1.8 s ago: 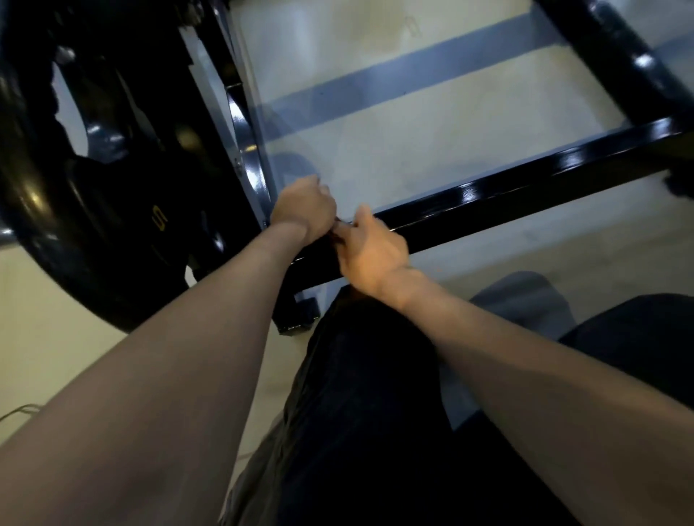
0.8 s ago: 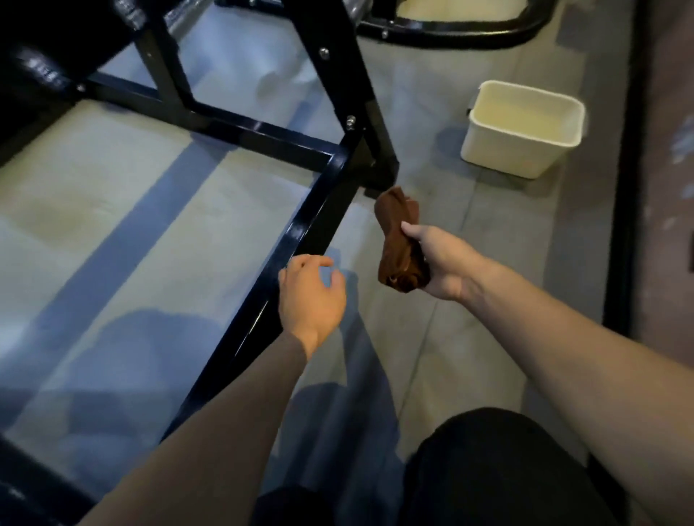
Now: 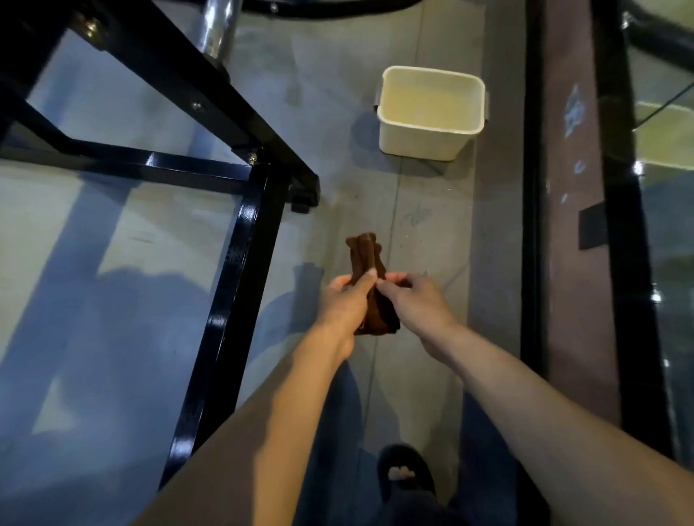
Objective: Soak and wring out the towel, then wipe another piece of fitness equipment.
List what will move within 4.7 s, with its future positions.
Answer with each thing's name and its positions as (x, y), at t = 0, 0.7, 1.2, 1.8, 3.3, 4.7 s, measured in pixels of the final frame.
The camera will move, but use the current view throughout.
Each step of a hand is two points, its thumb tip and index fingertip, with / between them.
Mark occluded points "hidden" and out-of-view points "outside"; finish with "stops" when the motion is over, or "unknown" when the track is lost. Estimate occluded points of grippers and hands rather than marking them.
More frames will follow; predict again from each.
brown towel: (371, 284) (411, 315) (461, 206) (448, 110) (423, 115) (420, 115)
left hand: (372, 269)/(371, 275) (381, 294)/(372, 284) (419, 198)/(415, 177) (418, 119)/(427, 111) (416, 94)/(408, 98) (410, 95)/(409, 98)
right hand: (378, 276)/(379, 280) (453, 312)/(448, 291) (494, 207)/(481, 202) (480, 107)/(474, 100) (442, 94)/(444, 104) (446, 105)/(444, 107)

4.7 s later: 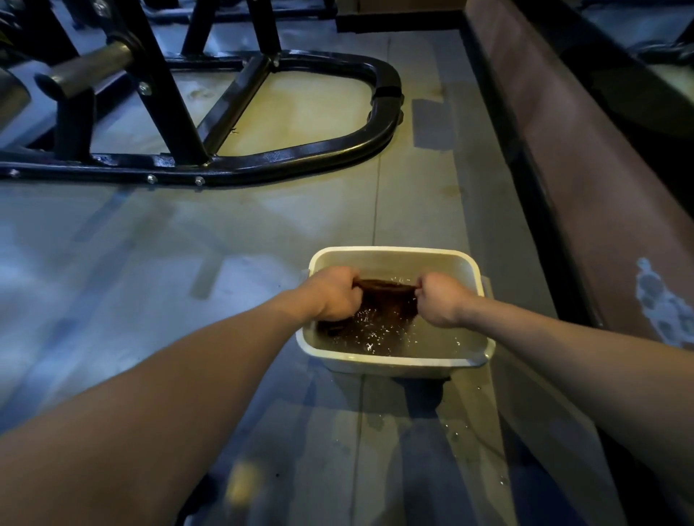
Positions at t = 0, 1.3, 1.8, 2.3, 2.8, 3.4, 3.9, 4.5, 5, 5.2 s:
brown towel: (380, 314) (388, 295) (383, 322) (386, 296) (386, 305) (385, 321) (376, 289) (374, 257) (384, 285) (391, 288)
left hand: (357, 289)/(358, 291) (374, 260)/(370, 276) (355, 317)/(354, 315) (359, 264)/(365, 273) (365, 274)/(367, 285) (361, 299)/(364, 302) (376, 239)/(393, 264) (361, 251)/(368, 249) (375, 303)/(370, 273) (375, 299)/(377, 283)
right hand: (421, 297)/(418, 297) (425, 261)/(416, 275) (411, 312)/(402, 305) (417, 270)/(404, 278) (410, 274)/(411, 270) (421, 306)/(418, 308) (368, 257)/(370, 253) (389, 287)/(390, 267) (394, 305)/(391, 277) (395, 304)/(403, 299)

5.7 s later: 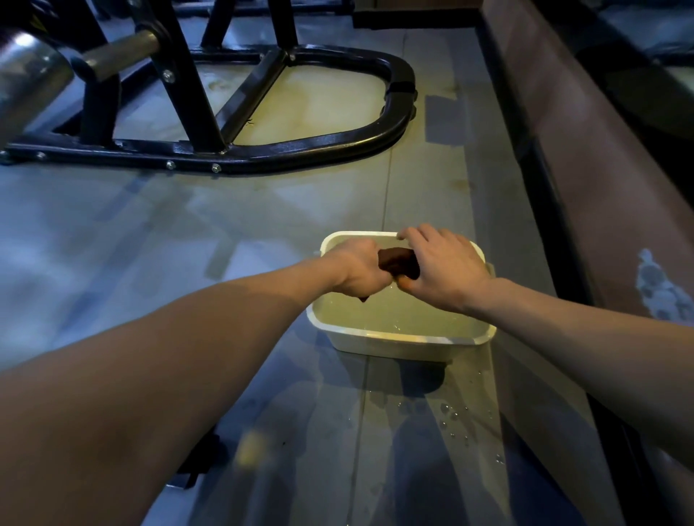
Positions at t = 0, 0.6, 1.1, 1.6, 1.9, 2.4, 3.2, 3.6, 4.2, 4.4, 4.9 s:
brown towel: (397, 261) (396, 275) (374, 265) (410, 269) (406, 267) (383, 261) (416, 272) (381, 260) (406, 257) (403, 259) (397, 241)
left hand: (387, 276)/(383, 271) (388, 289)/(398, 255) (388, 255)/(382, 265) (403, 278)/(408, 250) (400, 276)/(412, 249) (411, 252)/(404, 263) (408, 279)/(420, 254) (400, 245)/(398, 259) (403, 265)/(410, 238) (399, 266)/(414, 234) (396, 251)/(390, 251)
right hand: (393, 279)/(398, 233) (397, 302)/(401, 295) (389, 285)/(387, 221) (403, 291)/(415, 293) (398, 291)/(400, 277) (404, 263)/(397, 236) (407, 296)/(416, 290) (394, 276)/(392, 218) (394, 275)/(405, 275) (387, 282)/(393, 281) (402, 260)/(400, 205)

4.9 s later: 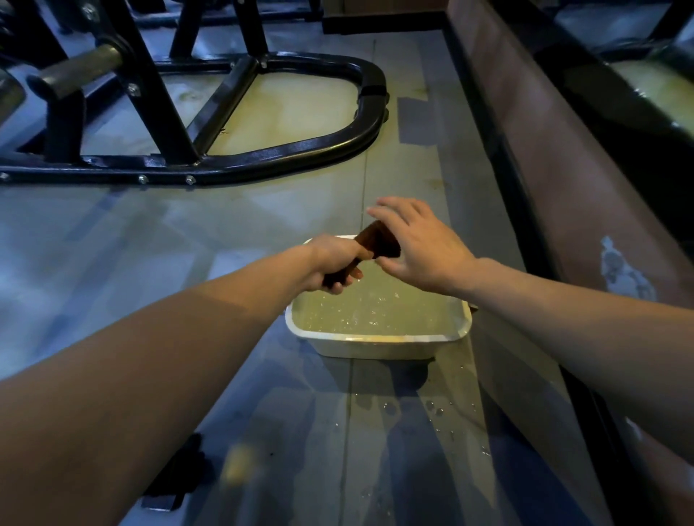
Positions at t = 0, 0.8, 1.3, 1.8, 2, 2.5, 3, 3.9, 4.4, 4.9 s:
brown towel: (372, 243) (378, 256) (367, 255) (385, 264) (370, 262) (387, 270) (375, 258) (371, 275) (309, 387) outside
left hand: (371, 253)/(366, 254) (374, 268)/(374, 246) (362, 258)/(367, 236) (374, 274)/(375, 258) (369, 273)/(360, 270) (375, 279)/(378, 274) (371, 258)/(373, 247) (374, 281)/(365, 280) (285, 329)/(305, 378) (154, 522)/(219, 480)
right hand: (377, 262)/(372, 208) (375, 277)/(382, 275) (353, 284)/(359, 276) (382, 289)/(385, 247) (374, 291)/(357, 224) (387, 278)/(394, 281) (373, 277)/(374, 272) (384, 293)/(404, 281) (314, 360)/(293, 372) (207, 468)/(226, 509)

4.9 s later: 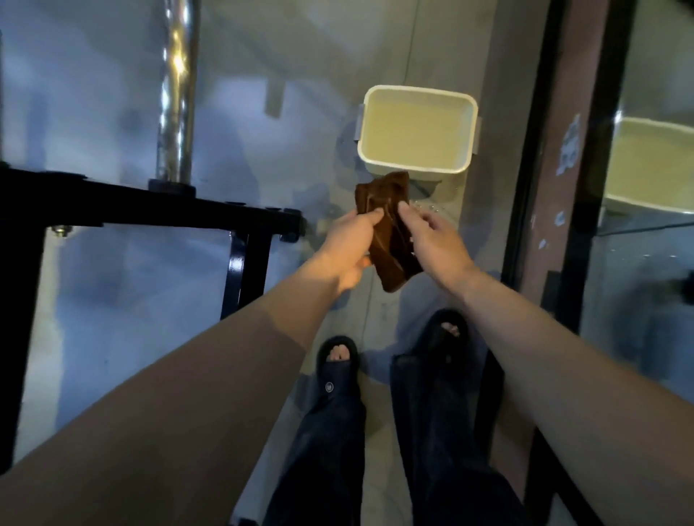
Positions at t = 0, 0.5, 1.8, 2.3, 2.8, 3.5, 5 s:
brown towel: (388, 230) (369, 323) hidden hidden hidden hidden hidden
left hand: (382, 212)/(388, 209) (346, 306)/(349, 293) unknown
right hand: (401, 202)/(393, 213) (381, 284)/(380, 294) unknown

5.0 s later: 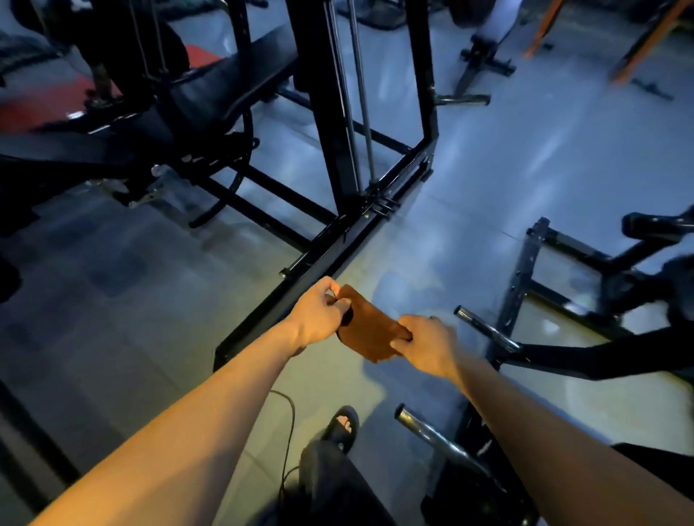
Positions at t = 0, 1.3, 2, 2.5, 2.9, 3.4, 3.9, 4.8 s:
brown towel: (369, 325) (525, 161) (635, 138) (666, 126) (690, 121) outside outside outside
left hand: (348, 300)/(340, 300) (501, 143)/(497, 145) (632, 108)/(619, 110) (657, 115)/(667, 113) (670, 116)/(685, 116) outside outside outside
right hand: (394, 341)/(405, 345) (561, 160)/(562, 160) (683, 122)/(684, 127) (679, 128)/(692, 126) outside outside outside outside

